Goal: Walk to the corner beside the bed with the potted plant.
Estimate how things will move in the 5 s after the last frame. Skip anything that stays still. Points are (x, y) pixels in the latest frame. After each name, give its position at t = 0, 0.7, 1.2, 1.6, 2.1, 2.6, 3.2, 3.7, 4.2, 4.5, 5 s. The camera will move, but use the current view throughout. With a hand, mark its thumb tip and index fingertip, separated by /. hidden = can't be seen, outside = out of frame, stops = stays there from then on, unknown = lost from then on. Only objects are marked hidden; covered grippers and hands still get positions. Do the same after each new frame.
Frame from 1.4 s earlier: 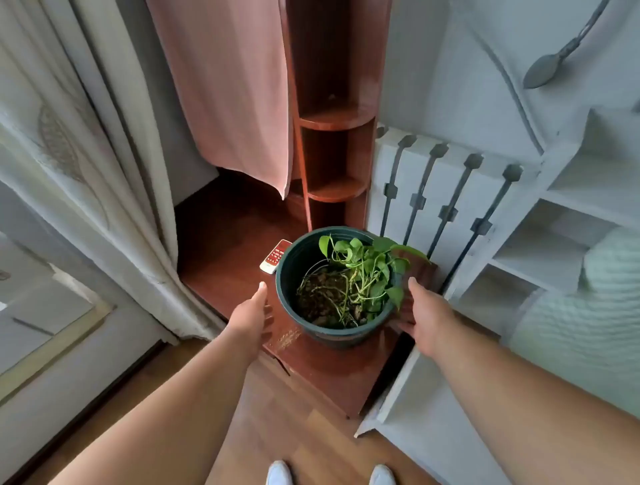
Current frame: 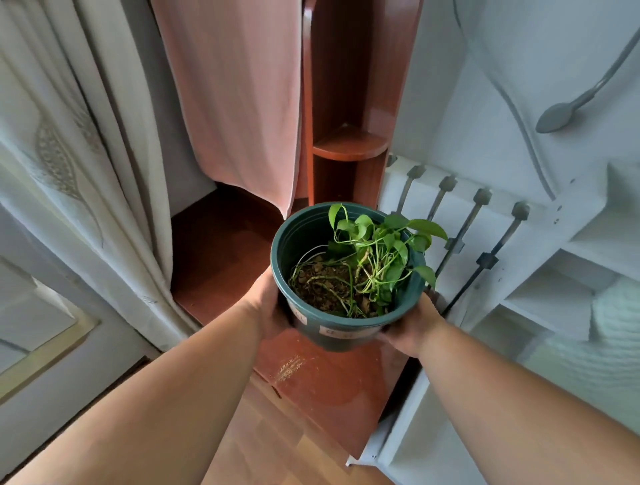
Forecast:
green potted plant: (348, 275) (274, 228) (22, 320) outside outside hidden hidden hidden hidden hidden hidden
left hand: (299, 256)/(323, 273) (154, 230)/(234, 254) outside outside outside unknown
right hand: (390, 271)/(365, 274) (325, 228)/(301, 229) (106, 294)/(90, 300) outside outside outside unknown

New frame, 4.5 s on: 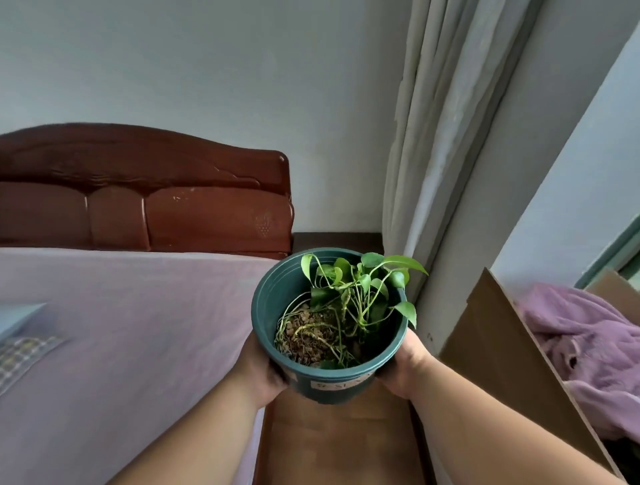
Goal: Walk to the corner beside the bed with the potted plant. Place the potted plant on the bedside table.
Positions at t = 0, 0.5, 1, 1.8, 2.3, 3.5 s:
green potted plant: (329, 320) (333, 239) (339, 207) (336, 226) (340, 250) (338, 246)
left hand: (285, 312)/(302, 320) (301, 233)/(315, 245) (311, 204)/(323, 214) (314, 226)/(321, 230) (316, 253)/(323, 257) (309, 232)/(320, 243)
right hand: (371, 308)/(351, 317) (358, 229)/(347, 243) (359, 203)/(351, 211) (362, 231)/(350, 230) (356, 253)/(351, 257) (369, 243)/(365, 251)

